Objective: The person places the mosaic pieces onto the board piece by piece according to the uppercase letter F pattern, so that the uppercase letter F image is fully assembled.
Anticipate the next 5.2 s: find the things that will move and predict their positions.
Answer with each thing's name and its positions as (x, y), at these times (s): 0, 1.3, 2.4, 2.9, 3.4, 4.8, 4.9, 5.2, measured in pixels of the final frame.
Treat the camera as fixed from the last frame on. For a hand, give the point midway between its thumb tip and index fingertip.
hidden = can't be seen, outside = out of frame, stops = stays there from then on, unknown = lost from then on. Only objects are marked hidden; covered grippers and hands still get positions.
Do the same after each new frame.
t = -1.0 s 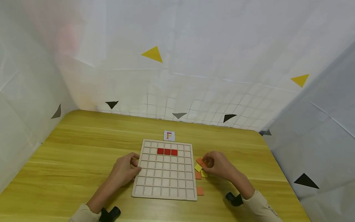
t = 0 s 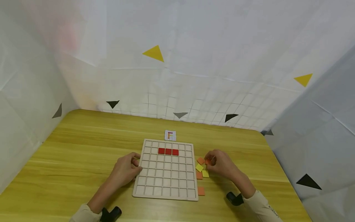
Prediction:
orange square tile: (209, 162) (201, 159) (189, 158) (183, 159) (178, 159) (168, 158) (167, 157) (164, 158)
right hand: (210, 163) (203, 161) (190, 159) (185, 160) (179, 160) (169, 158) (168, 158) (165, 158)

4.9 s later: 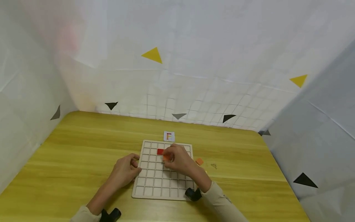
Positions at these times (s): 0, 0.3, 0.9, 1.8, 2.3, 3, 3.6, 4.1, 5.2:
right hand: (167, 159) (164, 159) (162, 158) (161, 160) (162, 159) (172, 157) (185, 156) (192, 156) (200, 159)

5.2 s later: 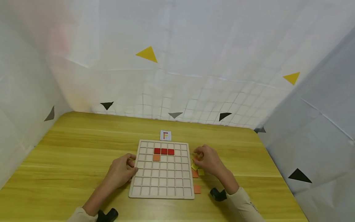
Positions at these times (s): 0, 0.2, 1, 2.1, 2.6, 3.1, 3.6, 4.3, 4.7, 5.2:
orange square tile: (196, 160) (196, 159) (197, 159) (198, 157) (197, 155) (192, 154) (186, 157) (181, 158) (178, 159) (172, 161)
right hand: (197, 158) (198, 158) (199, 159) (201, 158) (198, 156) (193, 155) (187, 158) (183, 159) (179, 160) (173, 163)

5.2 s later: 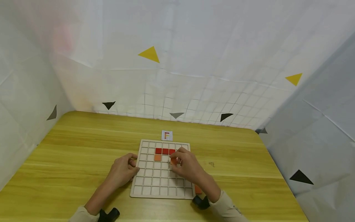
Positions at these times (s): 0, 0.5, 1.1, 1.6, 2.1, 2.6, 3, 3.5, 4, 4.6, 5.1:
orange square tile: (174, 161) (170, 161) (165, 162) (161, 163) (158, 164) stops
right hand: (175, 163) (171, 162) (165, 164) (162, 165) (160, 165) (159, 165) (159, 166) (160, 166) (165, 166) (177, 167) (188, 169)

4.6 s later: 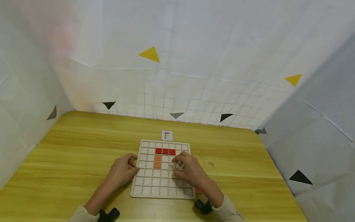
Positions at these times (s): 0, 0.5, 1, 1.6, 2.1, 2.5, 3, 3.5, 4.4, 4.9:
right hand: (177, 166) (188, 169) (198, 172) (199, 176) (199, 178) (199, 178) (199, 178) (199, 178) (200, 178) (195, 176)

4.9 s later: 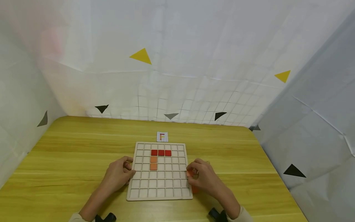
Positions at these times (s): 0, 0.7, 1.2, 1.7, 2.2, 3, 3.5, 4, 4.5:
orange square tile: (190, 173) (181, 173) (176, 174) (171, 174) (165, 175) (157, 174) (153, 174) stops
right hand: (192, 175) (182, 175) (177, 175) (172, 176) (166, 177) (159, 175) (155, 176) stops

